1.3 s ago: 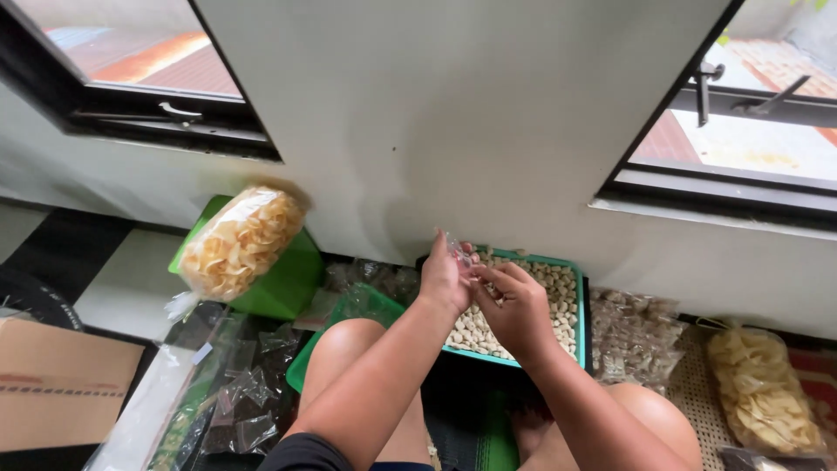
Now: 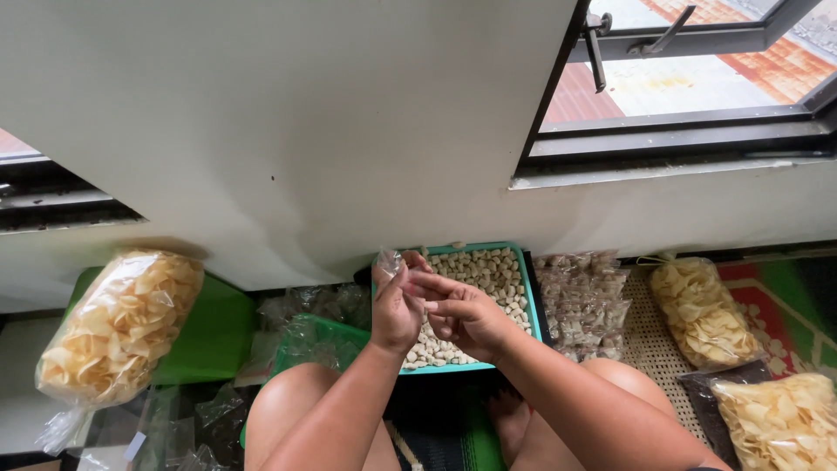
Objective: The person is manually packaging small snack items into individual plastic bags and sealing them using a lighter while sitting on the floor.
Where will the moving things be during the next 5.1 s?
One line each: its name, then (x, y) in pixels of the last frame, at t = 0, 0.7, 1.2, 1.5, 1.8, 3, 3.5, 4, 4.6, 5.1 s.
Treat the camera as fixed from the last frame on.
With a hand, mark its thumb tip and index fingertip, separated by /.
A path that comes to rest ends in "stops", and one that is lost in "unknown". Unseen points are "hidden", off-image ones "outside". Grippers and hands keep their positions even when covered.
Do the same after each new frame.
small clear plastic bag: (398, 271) (413, 262) (418, 268) (419, 279) (415, 276) (407, 293) (385, 289) (365, 293) (370, 299) (375, 302)
left hand: (402, 263)/(406, 256) (386, 255)/(387, 238) (374, 254)/(378, 251) (389, 261)/(392, 261) (383, 267)/(394, 263) (425, 304)/(416, 286) (401, 291)/(391, 278) (383, 293)/(372, 283) (384, 308)/(377, 297) (417, 322)/(409, 318)
right hand: (431, 307)/(413, 273) (455, 298)/(433, 253) (481, 304)/(447, 256) (476, 311)/(441, 266) (482, 310)/(443, 263) (478, 257)/(463, 260) (459, 285)/(462, 281) (423, 288)/(414, 282) (418, 284)/(419, 280) (410, 321)/(405, 315)

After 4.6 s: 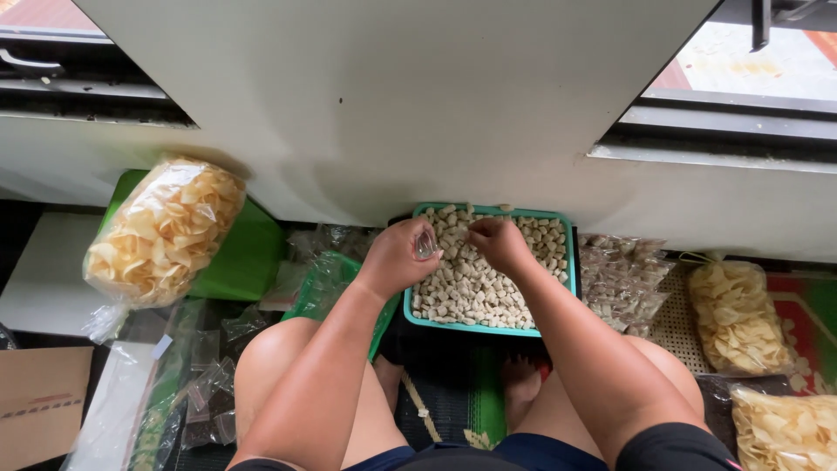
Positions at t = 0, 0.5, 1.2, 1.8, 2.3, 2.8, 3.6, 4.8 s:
small clear plastic bag: (424, 243) (428, 247) (433, 252) (419, 251) (434, 252) (470, 265) (424, 255) (453, 264)
left hand: (438, 255)/(432, 242) (468, 275)/(458, 269) (441, 260)/(433, 259) (428, 262)/(419, 256) (441, 263)/(431, 260) (473, 282)/(464, 278) (432, 267)/(422, 263) (459, 284)/(448, 278)
right hand: (466, 237)/(467, 233) (462, 272)/(457, 266) (475, 238)/(470, 232) (460, 251)/(453, 241) (465, 236)/(461, 227) (460, 276)/(462, 269) (462, 246)/(461, 239) (447, 275)/(452, 268)

